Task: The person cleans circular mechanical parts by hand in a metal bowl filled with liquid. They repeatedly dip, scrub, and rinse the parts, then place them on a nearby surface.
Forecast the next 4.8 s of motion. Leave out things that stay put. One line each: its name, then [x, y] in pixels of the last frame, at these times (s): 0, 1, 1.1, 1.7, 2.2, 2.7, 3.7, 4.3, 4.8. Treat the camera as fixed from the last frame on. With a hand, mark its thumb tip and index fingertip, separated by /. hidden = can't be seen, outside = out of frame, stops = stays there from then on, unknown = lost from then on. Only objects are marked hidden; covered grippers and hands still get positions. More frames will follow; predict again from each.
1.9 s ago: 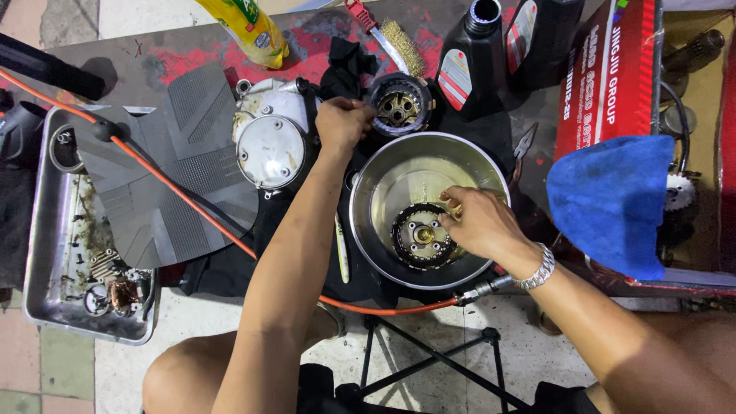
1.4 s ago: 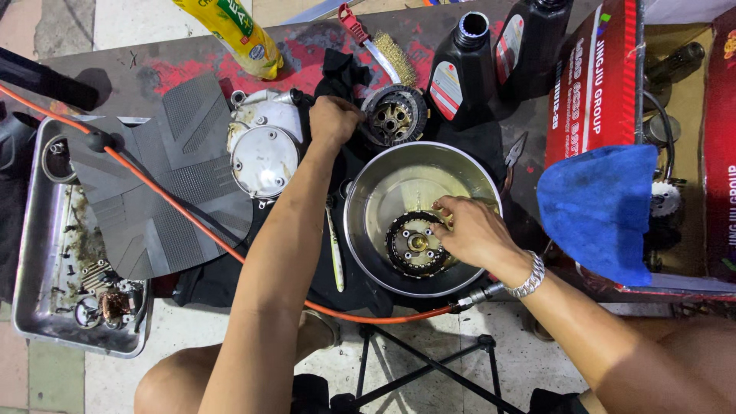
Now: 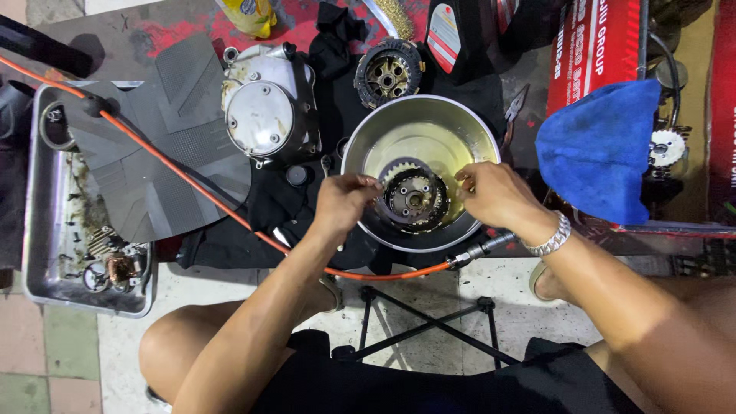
left hand: [378, 187]/[379, 186] [389, 200]/[381, 191] [391, 199]/[380, 191] [392, 200]/[380, 192] [393, 197]/[381, 191] [419, 185]/[403, 166] stops
right hand: [459, 191]/[460, 178] [440, 200]/[451, 183] stops

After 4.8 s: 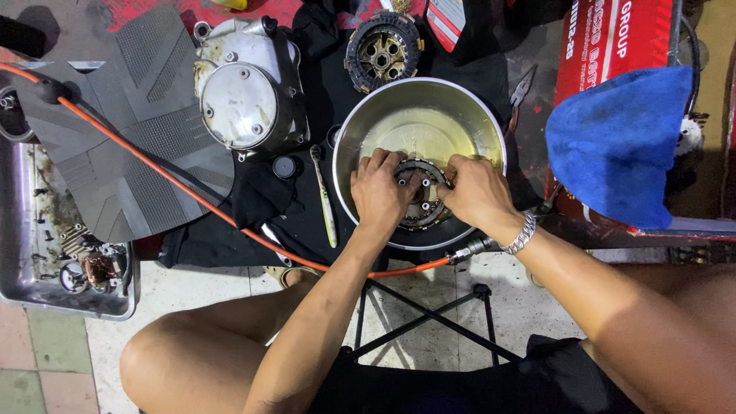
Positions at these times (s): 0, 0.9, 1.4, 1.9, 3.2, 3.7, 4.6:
dark clutch friction plate with outer tabs: [383, 53] [383, 53] [387, 57] [385, 44] [420, 193] [419, 201] [415, 209]
left hand: [418, 177]/[403, 156] [399, 200]/[392, 179] [366, 77]/[337, 74] [358, 48]/[351, 53] [388, 201]/[380, 188] [389, 216]/[381, 202] [389, 227]/[380, 211]
right hand: [438, 192]/[453, 174] [437, 211]/[445, 189] [447, 196]/[453, 176] [448, 196]/[457, 177] [462, 199]/[464, 195] [454, 201]/[459, 199] [453, 214]/[457, 210]

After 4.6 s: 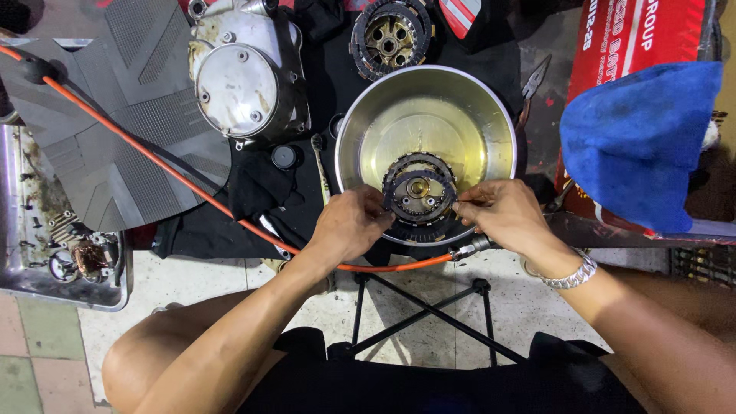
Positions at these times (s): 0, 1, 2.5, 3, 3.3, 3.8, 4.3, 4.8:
dark clutch friction plate with outer tabs: [419, 201] [420, 187] [421, 189] [419, 191] [422, 192] [422, 193] [420, 193] [453, 184]
left hand: [389, 219]/[380, 202] [391, 196]/[382, 173] [380, 197]/[378, 179] [379, 198]/[378, 179] [384, 200]/[381, 182] [403, 231]/[409, 155] [405, 228]/[412, 136] [384, 193]/[380, 166]
right hand: [458, 207]/[462, 203] [452, 214]/[462, 176] [462, 183]/[466, 183] [463, 184]/[467, 186] [465, 185]/[467, 184] [438, 231]/[447, 144] [440, 235]/[435, 145] [474, 227]/[439, 134]

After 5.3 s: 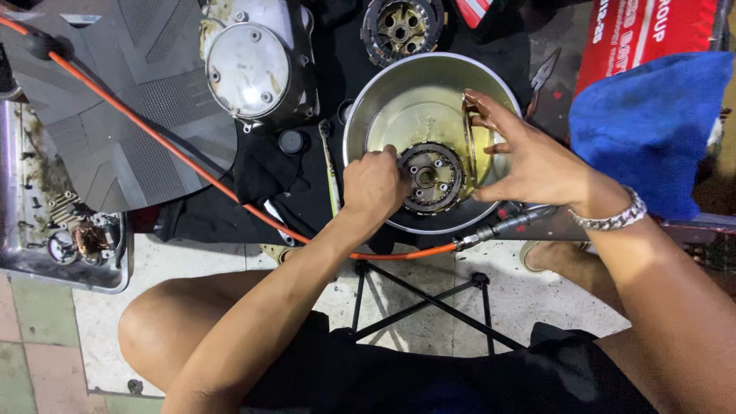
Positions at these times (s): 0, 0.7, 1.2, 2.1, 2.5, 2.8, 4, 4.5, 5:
thin steel clutch plate with inner teeth: [428, 177] [427, 175] [429, 173] [420, 137] [428, 99] [439, 114] [439, 115] [441, 102] [441, 101]
dark clutch friction plate with outer tabs: [470, 145] [476, 145] [479, 135] [491, 120] [499, 116] [491, 132] [526, 95] stops
left hand: [405, 175]/[391, 162] [406, 170]/[393, 158] [418, 149]/[416, 138] [420, 145]/[403, 127] [407, 96]/[394, 78] [406, 112]/[400, 101] [457, 113]/[448, 107] [470, 120]/[463, 114] [403, 87]/[404, 79]
right hand: [478, 197]/[467, 91] [473, 195]/[478, 97] [467, 182]/[489, 85] [477, 174]/[505, 73] [482, 169]/[519, 71] [478, 181]/[510, 84] [505, 149]/[571, 51] stops

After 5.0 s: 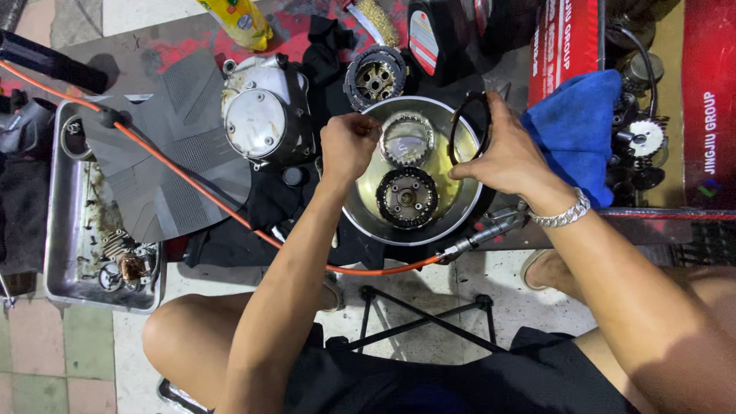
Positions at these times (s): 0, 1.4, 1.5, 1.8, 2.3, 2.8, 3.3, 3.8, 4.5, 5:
thin steel clutch plate with inner teeth: [407, 139] [395, 135] [397, 134] [379, 123] [379, 123] [378, 126] stops
dark clutch friction plate with outer tabs: [469, 131] [465, 139] [465, 139] [460, 141] [448, 148] [451, 149] [451, 149] [451, 149] [445, 158] [417, 185]
left hand: [375, 131]/[375, 125] [382, 136]/[373, 138] [381, 135]/[372, 134] [359, 134]/[352, 126] [357, 135]/[355, 129] [358, 136]/[355, 130] stops
right hand: [455, 174]/[496, 91] [453, 181]/[489, 95] [453, 182]/[489, 96] [450, 185]/[481, 100] [446, 192]/[465, 108] [449, 194]/[467, 107] [451, 194]/[467, 111] [450, 194]/[466, 110] [445, 200]/[457, 118] [433, 226]/[424, 149]

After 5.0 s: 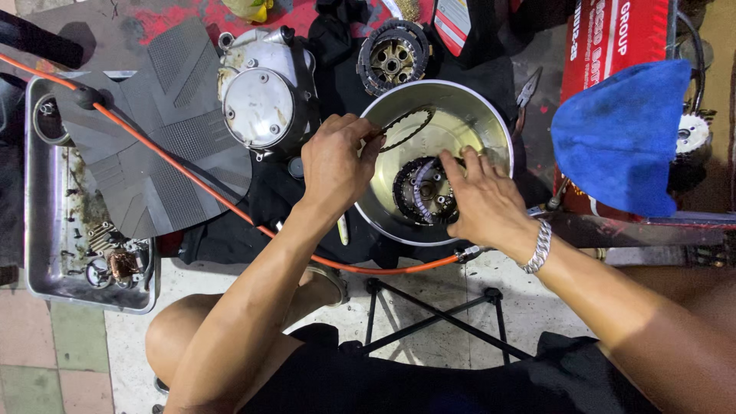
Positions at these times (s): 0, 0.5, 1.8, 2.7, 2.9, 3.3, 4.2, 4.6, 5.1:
thin steel clutch plate with inner teeth: [403, 130] [402, 135] [424, 104] [416, 119] [418, 116] [412, 128] [435, 81] [437, 119] [420, 154]
dark clutch friction plate with outer tabs: [439, 191] [471, 194] [478, 202] stops
left hand: [381, 141]/[376, 134] [380, 144]/[377, 137] [391, 133]/[385, 124] [389, 135]/[383, 124] [387, 131]/[382, 120] [394, 138]/[390, 132] [394, 161]/[380, 159] [400, 171]/[406, 145] [404, 192]/[407, 181]
right hand: [454, 234]/[447, 149] [457, 225]/[473, 135] [461, 98]/[461, 89] [449, 116]/[452, 103] [456, 105]/[455, 96] [434, 138]/[426, 113] [468, 97]/[462, 100] [463, 122]/[461, 128] [456, 143]/[455, 148]

